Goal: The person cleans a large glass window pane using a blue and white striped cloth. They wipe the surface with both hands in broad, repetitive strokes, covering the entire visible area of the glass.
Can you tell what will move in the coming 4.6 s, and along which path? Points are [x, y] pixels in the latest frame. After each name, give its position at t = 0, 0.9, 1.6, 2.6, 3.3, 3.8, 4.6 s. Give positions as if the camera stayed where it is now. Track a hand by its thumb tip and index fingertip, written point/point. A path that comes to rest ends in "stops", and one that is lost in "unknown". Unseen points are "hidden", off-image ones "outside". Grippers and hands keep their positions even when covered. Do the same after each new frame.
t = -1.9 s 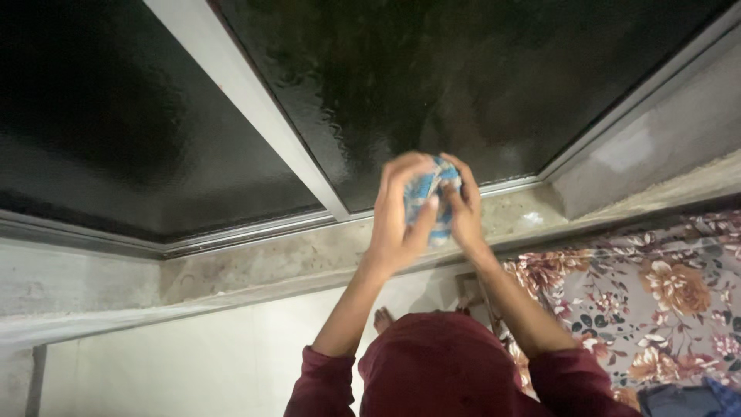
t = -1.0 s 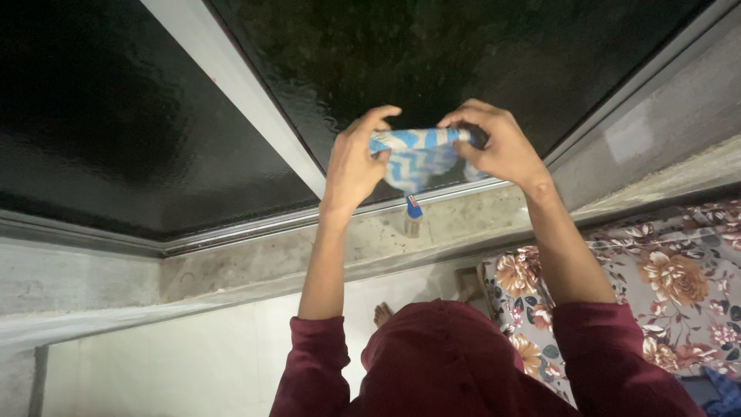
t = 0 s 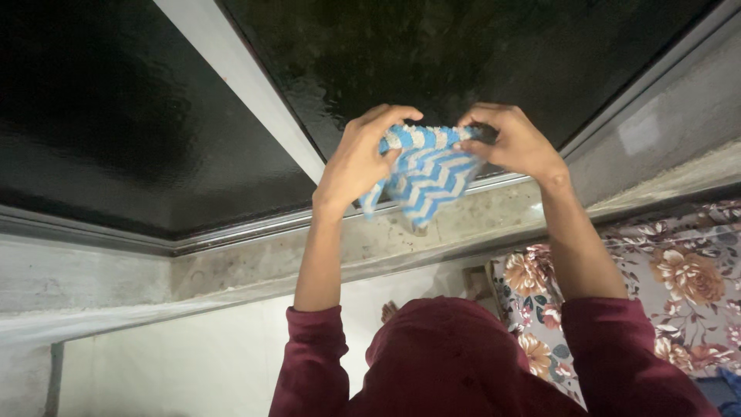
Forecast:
blue and white striped cloth: [426, 171] [425, 144] [424, 64] [405, 114] [425, 187] [395, 187] [383, 178]
spray bottle with blue nozzle: [419, 229] [419, 229] [419, 229] [419, 229] [362, 231] [337, 232] [339, 224]
left hand: [398, 152]/[418, 115] [352, 132]/[347, 113] [391, 106]/[362, 74] [399, 138]/[394, 123] [412, 197]/[409, 175] [382, 201]/[375, 177] [390, 199]/[371, 172]
right hand: [457, 150]/[458, 133] [501, 98]/[504, 87] [428, 95]/[460, 50] [407, 188]/[426, 178] [408, 198]/[405, 179] [342, 229]/[338, 218] [354, 230]/[354, 205]

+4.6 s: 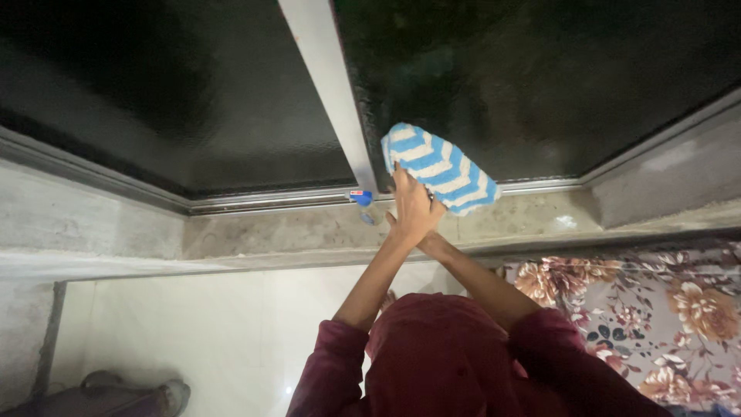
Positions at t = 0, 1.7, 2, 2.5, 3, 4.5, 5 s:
blue and white striped cloth: [440, 169] outside outside outside outside outside hidden
left hand: [444, 192]/[429, 161] outside outside unknown
right hand: [392, 217]/[395, 192] outside outside unknown

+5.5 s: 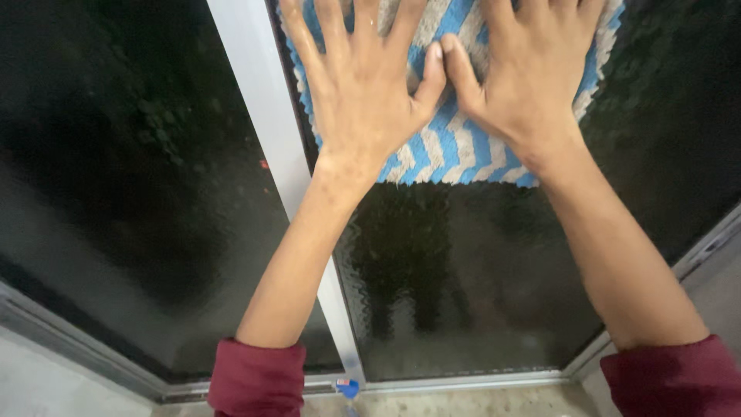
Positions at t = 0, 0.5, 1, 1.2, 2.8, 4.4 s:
blue and white striped cloth: [449, 64] [442, 29] outside outside hidden [454, 49]
left hand: [430, 37]/outside [426, 20]/outside outside outside unknown
right hand: [463, 50]/outside [438, 23]/outside outside outside unknown

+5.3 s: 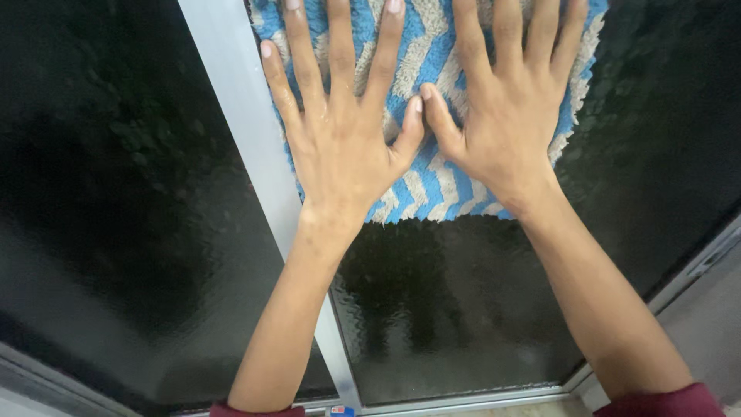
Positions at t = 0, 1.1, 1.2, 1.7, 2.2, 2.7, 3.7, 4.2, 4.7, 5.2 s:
blue and white striped cloth: [426, 90] [434, 158] [433, 162] [440, 187] [440, 206] [435, 223] [382, 266] [380, 291] [381, 312] [386, 335]
left hand: [410, 99]/[392, 15] [417, 170]/[399, 109] [417, 174]/[400, 114] [413, 199]/[402, 147] [414, 216]/[403, 167] [415, 233]/[400, 190] [366, 272]/[349, 241] [366, 292]/[350, 266] [371, 317]/[355, 295] [379, 337]/[363, 317]
right hand: [426, 89]/outside [430, 168]/[463, 84] [430, 172]/[464, 89] [432, 195]/[458, 124] [431, 213]/[457, 147] [429, 230]/[454, 169] [378, 267]/[394, 227] [378, 291]/[393, 255] [380, 316]/[392, 286] [386, 336]/[395, 311]

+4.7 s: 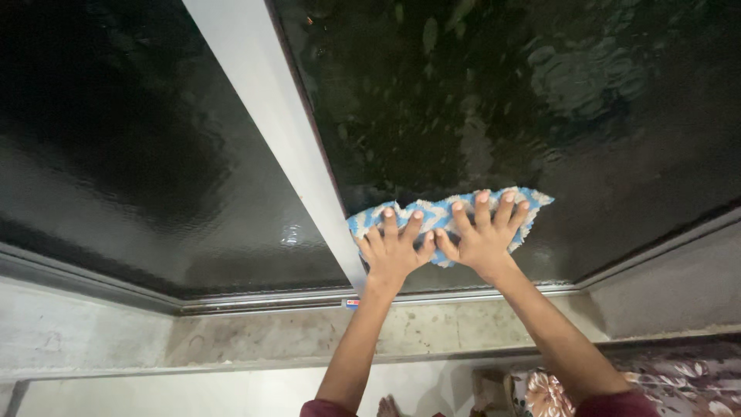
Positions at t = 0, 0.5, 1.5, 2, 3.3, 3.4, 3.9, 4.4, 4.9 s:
blue and white striped cloth: [442, 226] [438, 246] [433, 258] [428, 270] [448, 272] [452, 268] [492, 250] [534, 227] [580, 207]
left hand: [428, 229]/[416, 208] [428, 246]/[415, 228] [426, 262]/[416, 250] [425, 274]/[415, 263] [446, 289]/[433, 268] [451, 284]/[439, 262] [485, 258]/[479, 235] [523, 234]/[519, 205] [566, 211]/[569, 176]
right hand: [438, 229]/[458, 199] [438, 246]/[451, 223] [432, 260]/[438, 240] [430, 276]/[429, 263] [453, 286]/[463, 261] [458, 279]/[470, 255] [498, 251]/[523, 225] [538, 224]/[576, 193] [583, 202]/[632, 164]

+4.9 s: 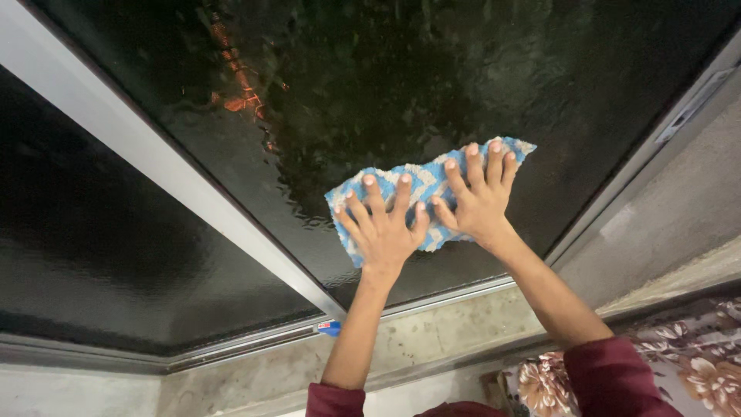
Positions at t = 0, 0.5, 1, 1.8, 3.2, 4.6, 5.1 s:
blue and white striped cloth: [425, 199] [430, 175] [430, 132] [416, 60] outside outside outside
left hand: [419, 204]/[402, 176] [424, 177]/[406, 140] [419, 132]/[404, 83] [405, 67]/outside outside unknown
right hand: [434, 194]/[450, 158] [440, 166]/[457, 118] [442, 127]/[461, 58] [432, 59]/outside outside unknown

